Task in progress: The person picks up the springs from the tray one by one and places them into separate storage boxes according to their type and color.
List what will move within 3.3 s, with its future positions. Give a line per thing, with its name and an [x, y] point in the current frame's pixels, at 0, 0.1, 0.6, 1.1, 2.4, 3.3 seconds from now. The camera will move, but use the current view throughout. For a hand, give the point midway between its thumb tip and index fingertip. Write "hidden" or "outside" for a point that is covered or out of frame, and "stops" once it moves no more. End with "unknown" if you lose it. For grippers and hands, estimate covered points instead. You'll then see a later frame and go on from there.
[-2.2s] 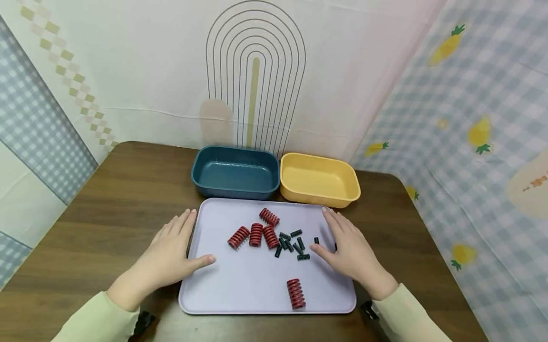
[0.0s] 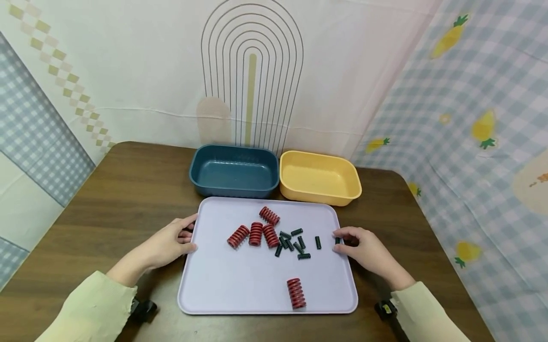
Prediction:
small dark green spring: [337, 240] [339, 238] [345, 211] [350, 185] hidden hidden
right hand: [335, 240] [336, 238] [346, 210] [350, 183] [344, 186] [326, 231]

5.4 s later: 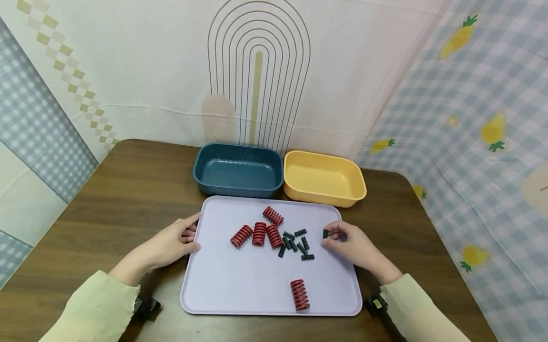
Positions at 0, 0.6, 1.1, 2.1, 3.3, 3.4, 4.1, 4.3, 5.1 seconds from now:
small dark green spring: [325, 234] [332, 217] [340, 198] [341, 189] [340, 180] stops
right hand: [325, 237] [332, 219] [339, 199] [340, 190] [320, 229] [313, 243] [304, 291] [303, 295] [299, 293]

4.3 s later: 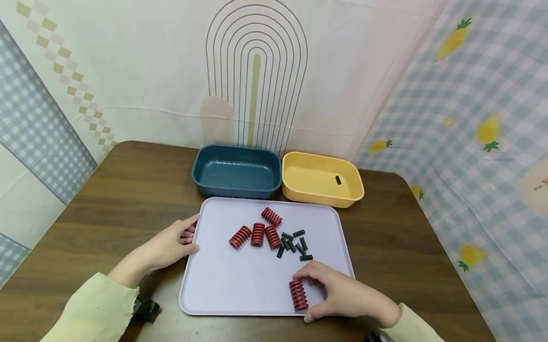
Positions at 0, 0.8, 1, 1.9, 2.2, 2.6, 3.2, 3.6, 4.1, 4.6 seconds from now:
large red spring: [298, 295] [298, 292] [298, 289] [298, 234] [294, 206] [280, 180] [266, 176] [265, 178] [265, 178] [256, 182]
right hand: [301, 295] [298, 293] [298, 290] [297, 236] [293, 209] [278, 180] [265, 176] [264, 177] [264, 178] [269, 182]

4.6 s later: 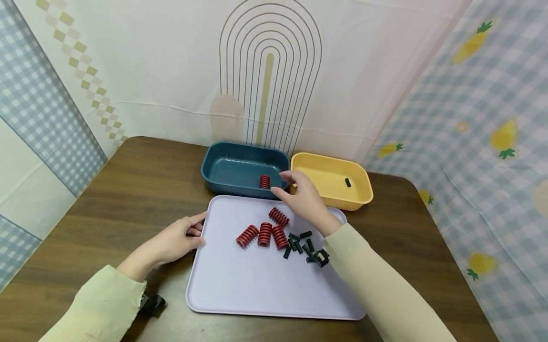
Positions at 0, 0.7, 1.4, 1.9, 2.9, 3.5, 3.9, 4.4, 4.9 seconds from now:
large red spring: [280, 237] [280, 237] [279, 236] [280, 237] [281, 234] [282, 209] [278, 181] stops
right hand: [278, 182] [282, 224] [279, 233] [278, 234] [279, 232] [281, 208] [276, 179] [270, 177] [272, 177]

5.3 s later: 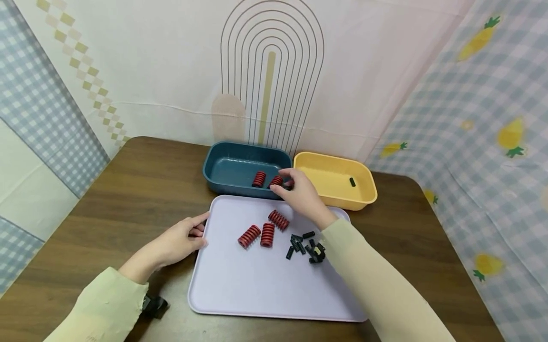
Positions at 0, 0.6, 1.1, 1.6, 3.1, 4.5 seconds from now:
small dark green spring: [308, 235] [308, 235] [308, 235] [310, 238] [330, 201] [318, 184]
right hand: [278, 180] [312, 216] [310, 234] [310, 239] [332, 204] [344, 187]

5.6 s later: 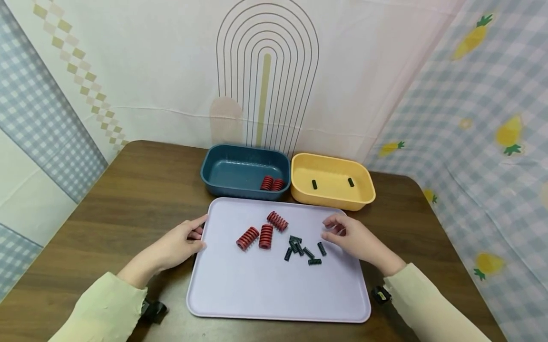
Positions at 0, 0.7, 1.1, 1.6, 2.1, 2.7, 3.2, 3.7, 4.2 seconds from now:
small dark green spring: [322, 249] [322, 250] [324, 249] [326, 242] [330, 230] [332, 215] [339, 196] [337, 187] [333, 183]
right hand: [324, 230] [323, 246] [325, 248] [328, 246] [332, 233] [333, 217] [339, 199] [339, 190] [335, 184]

